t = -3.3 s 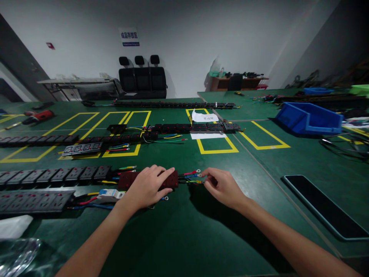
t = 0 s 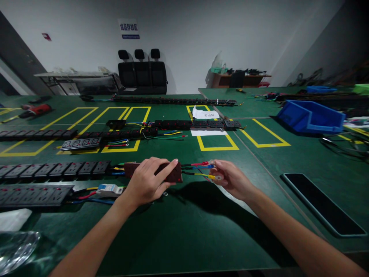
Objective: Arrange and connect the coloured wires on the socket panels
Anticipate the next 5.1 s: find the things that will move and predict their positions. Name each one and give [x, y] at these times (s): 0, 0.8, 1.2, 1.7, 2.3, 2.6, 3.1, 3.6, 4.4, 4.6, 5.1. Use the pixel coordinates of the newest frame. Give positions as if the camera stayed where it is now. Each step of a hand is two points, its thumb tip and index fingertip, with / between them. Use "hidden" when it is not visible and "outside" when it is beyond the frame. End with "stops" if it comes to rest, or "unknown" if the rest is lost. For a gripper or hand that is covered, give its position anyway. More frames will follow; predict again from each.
right hand: [213, 162]/[213, 170] [212, 168]/[203, 170] [212, 168]/[201, 172] [213, 167]/[200, 173] [213, 166]/[207, 176] [214, 164]/[211, 173] [220, 162]/[209, 165] [213, 172]/[204, 167] [209, 169]/[201, 167] stops

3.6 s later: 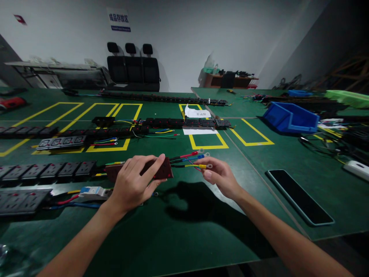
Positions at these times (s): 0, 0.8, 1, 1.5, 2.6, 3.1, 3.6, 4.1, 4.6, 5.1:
dark red socket panel with coloured wires: [140, 171] [139, 172] [140, 172] [140, 173] [138, 174] [140, 178] [142, 180] stops
left hand: [161, 175]/[165, 156] [161, 175]/[166, 155] [162, 176]/[165, 156] [162, 176]/[164, 156] [161, 176]/[162, 154] [163, 183]/[168, 162] [163, 188]/[171, 167] [163, 189]/[171, 169] stops
right hand: [203, 172]/[195, 166] [200, 168]/[192, 166] [201, 166]/[192, 167] [198, 168]/[192, 168] [204, 161]/[199, 162] [205, 157]/[201, 155] [194, 170]/[194, 171] [193, 171]/[190, 170] stops

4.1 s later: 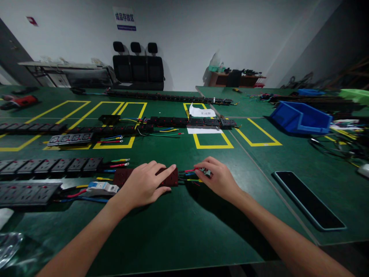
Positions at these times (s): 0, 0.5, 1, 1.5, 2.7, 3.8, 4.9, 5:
left hand: [167, 186]/[175, 167] [166, 188]/[176, 168] [166, 189]/[175, 169] [168, 191]/[175, 169] [169, 190]/[176, 169] [166, 185]/[165, 174] [164, 184]/[166, 180] [163, 184]/[167, 178]

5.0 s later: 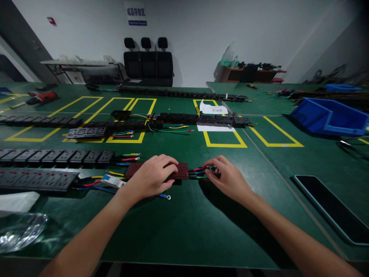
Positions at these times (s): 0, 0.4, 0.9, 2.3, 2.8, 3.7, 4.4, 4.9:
left hand: [172, 180]/[177, 174] [174, 179]/[180, 177] [175, 181]/[181, 168] [164, 180]/[165, 165] [161, 179]/[159, 173] [164, 178]/[161, 176] [164, 176]/[165, 172] [171, 179]/[176, 175]

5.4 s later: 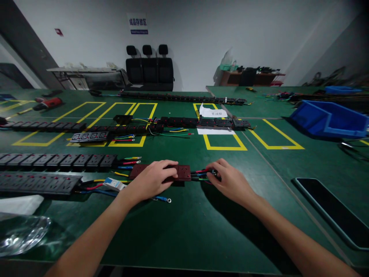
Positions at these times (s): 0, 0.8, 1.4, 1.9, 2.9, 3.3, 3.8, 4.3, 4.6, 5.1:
dark red socket panel with coloured wires: [160, 172] [162, 171] [162, 172] [162, 172] [160, 173] [159, 174] [159, 174] [158, 177] [161, 182] [122, 122]
left hand: [172, 182]/[177, 179] [177, 180]/[179, 167] [177, 180]/[178, 167] [177, 181]/[179, 169] [177, 182]/[179, 168] [177, 182]/[179, 168] [177, 182]/[179, 168] [179, 187]/[181, 167] [179, 184]/[186, 166] [148, 135]/[162, 110]
right hand: [209, 173]/[207, 171] [220, 168]/[217, 173] [216, 169]/[215, 174] [219, 159]/[216, 158] [211, 168]/[217, 181] [212, 168]/[218, 181] [212, 167]/[211, 166] [212, 167]/[210, 165] [221, 158]/[219, 161] [221, 159]/[221, 163]

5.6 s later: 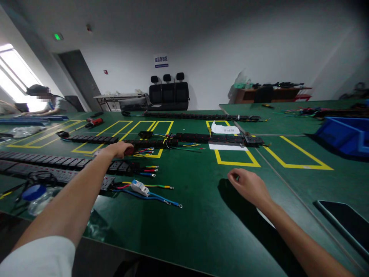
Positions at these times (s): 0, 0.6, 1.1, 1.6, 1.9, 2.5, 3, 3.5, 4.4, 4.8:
dark red socket panel with coloured wires: [132, 149] [120, 154] stops
short black socket panel with white-outlined sockets and wires: hidden hidden [134, 145] [139, 140] [143, 136] [175, 174] stops
right hand: [230, 175]/[229, 179] [228, 177]/[229, 182] [227, 178]/[228, 183] [227, 178]/[227, 182] [227, 177]/[227, 181] [226, 176]/[226, 180] [224, 181]/[223, 183] [224, 180]/[222, 181] [224, 184]/[222, 183] [224, 183]/[226, 186]

